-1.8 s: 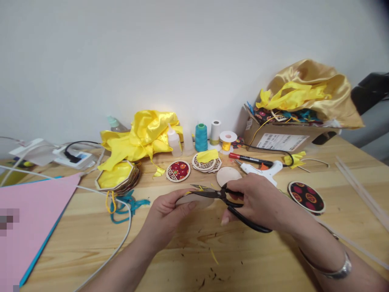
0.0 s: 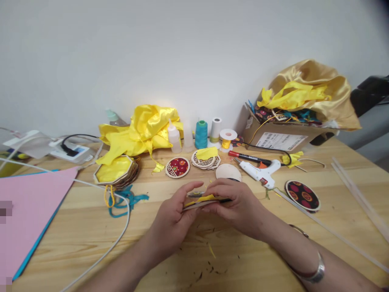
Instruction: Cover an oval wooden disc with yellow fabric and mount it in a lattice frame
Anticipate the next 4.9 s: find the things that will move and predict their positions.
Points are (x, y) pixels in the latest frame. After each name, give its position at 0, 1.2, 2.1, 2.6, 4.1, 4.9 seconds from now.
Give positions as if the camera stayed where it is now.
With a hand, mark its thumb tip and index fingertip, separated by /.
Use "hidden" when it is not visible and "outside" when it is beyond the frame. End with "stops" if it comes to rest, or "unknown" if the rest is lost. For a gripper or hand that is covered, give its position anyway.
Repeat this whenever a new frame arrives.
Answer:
plain oval wooden disc: (204, 203) (197, 214) (203, 210) (205, 210) (205, 201) (179, 177)
small yellow fabric piece: (205, 199) (196, 214) (200, 203) (203, 194) (205, 181) hidden
left hand: (200, 205)/(202, 182) (196, 215)/(199, 179) (172, 181)/(198, 174) (171, 179)/(216, 202) (203, 207)/(205, 184) (178, 181)/(174, 162)
right hand: (206, 205)/(201, 205) (208, 215)/(194, 212) (215, 206)/(211, 207) (212, 200)/(210, 201) (209, 190)/(205, 192) (243, 202)/(230, 200)

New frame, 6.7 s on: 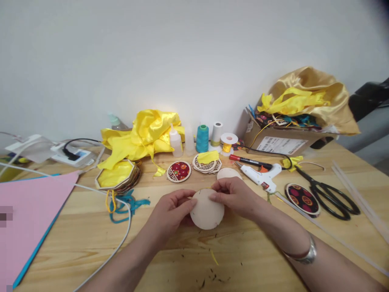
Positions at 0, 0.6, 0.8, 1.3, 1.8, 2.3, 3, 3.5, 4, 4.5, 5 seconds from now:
plain oval wooden disc: (207, 209) (201, 192) (202, 194) (206, 222) (180, 170) (184, 174) (186, 176) (206, 193) (211, 184) (204, 186) (219, 167)
small yellow fabric piece: hidden (200, 188) (203, 186) (194, 187) (184, 189) (190, 193) (191, 195) (199, 210) (201, 204) (204, 208) (196, 199)
left hand: (202, 200)/(201, 196) (190, 197)/(198, 194) (193, 198)/(196, 190) (201, 209)/(196, 216) (175, 177)/(174, 180) (179, 179)/(177, 183) (179, 180)/(179, 185) (196, 193)/(195, 193) (196, 197)/(192, 199) (206, 210)/(201, 201) (191, 189)/(190, 193)
right hand: (210, 197)/(211, 198) (212, 188)/(207, 190) (212, 188)/(209, 189) (213, 202)/(212, 203) (216, 213)/(198, 215) (219, 227)/(200, 240) (227, 286)/outside (210, 185)/(216, 190) (215, 178)/(220, 185) (209, 183)/(214, 187) (227, 163)/(227, 173)

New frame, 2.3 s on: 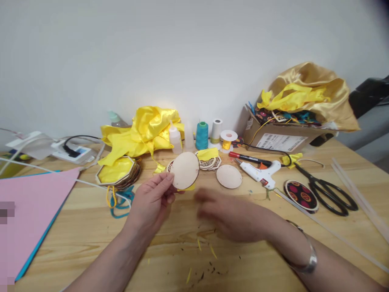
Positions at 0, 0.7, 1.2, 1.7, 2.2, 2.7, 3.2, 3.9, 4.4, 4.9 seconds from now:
plain oval wooden disc: (184, 170) (186, 172) (206, 188) (210, 180) (204, 183) (219, 163) (208, 210) (206, 216) stops
small yellow fabric piece: (189, 188) (190, 190) (198, 205) (200, 199) (203, 203) (195, 194) (189, 188) (204, 189) (197, 197) (187, 194)
left hand: (178, 175)/(177, 178) (178, 176)/(178, 180) (195, 188)/(194, 189) (195, 192)/(192, 194) (206, 205)/(200, 197) (191, 185)/(189, 189) (183, 178)/(179, 184) (194, 192)/(193, 196) (198, 194)/(196, 184) (182, 187)/(184, 186)
right hand: (218, 221)/(199, 233) (225, 277)/outside (209, 180)/(216, 186) (214, 174)/(220, 180) (208, 178)/(213, 183) (227, 159)/(227, 169) (211, 194)/(213, 201) (208, 182)/(212, 193) (207, 192)/(209, 199) (211, 181)/(215, 192)

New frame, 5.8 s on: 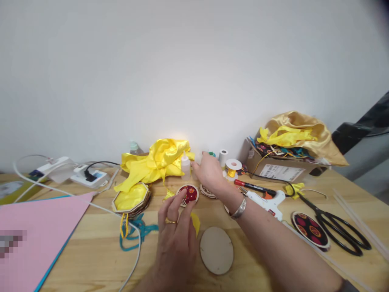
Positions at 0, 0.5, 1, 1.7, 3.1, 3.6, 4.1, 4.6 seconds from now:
plain oval wooden disc: (216, 251) (216, 251) (216, 251) (216, 251) (217, 243) (217, 242) stops
translucent glue bottle with green label: (197, 169) (198, 168) (214, 217) (240, 208) (232, 211) (231, 211) (233, 209) (234, 208)
left hand: (186, 217)/(196, 200) (189, 217)/(194, 198) (213, 239)/(211, 217) (222, 278)/(214, 206) (216, 263)/(205, 199) (215, 260)/(205, 198) (217, 260)/(206, 198) (217, 257)/(207, 197)
right hand: (194, 162)/(200, 159) (197, 161)/(199, 161) (219, 212)/(221, 209) (238, 206)/(230, 193) (221, 223)/(226, 218) (220, 221)/(225, 218) (223, 219)/(226, 215) (224, 219)/(228, 215)

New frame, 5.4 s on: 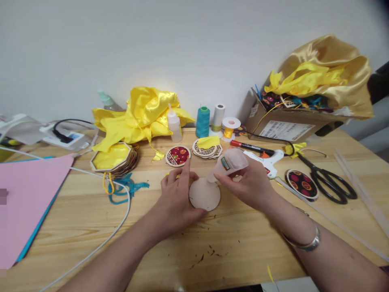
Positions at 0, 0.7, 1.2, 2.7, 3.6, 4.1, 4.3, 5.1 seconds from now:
translucent glue bottle with green label: (229, 164) (228, 167) (219, 174) (219, 174) (231, 167) (228, 175) (227, 177) (221, 176)
right hand: (218, 173)/(223, 169) (214, 178)/(220, 171) (205, 182)/(214, 177) (205, 184)/(217, 179) (222, 177)/(229, 175) (219, 189)/(223, 185) (219, 192)/(222, 187) (206, 188)/(216, 183)

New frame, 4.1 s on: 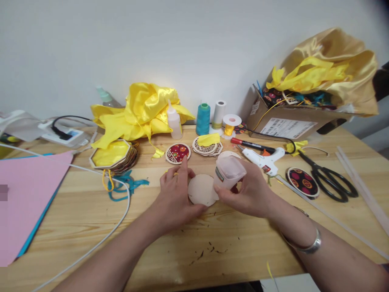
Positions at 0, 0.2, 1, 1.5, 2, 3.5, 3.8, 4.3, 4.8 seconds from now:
translucent glue bottle with green label: (228, 172) (227, 175) (221, 173) (218, 171) (217, 173) (222, 175) (224, 173) (221, 181) (223, 182)
right hand: (219, 187)/(223, 182) (219, 189)/(222, 185) (205, 185)/(216, 180) (203, 182)/(214, 178) (202, 184)/(212, 178) (208, 191)/(216, 183) (209, 190)/(216, 180) (206, 197)/(214, 189) (209, 198)/(215, 191)

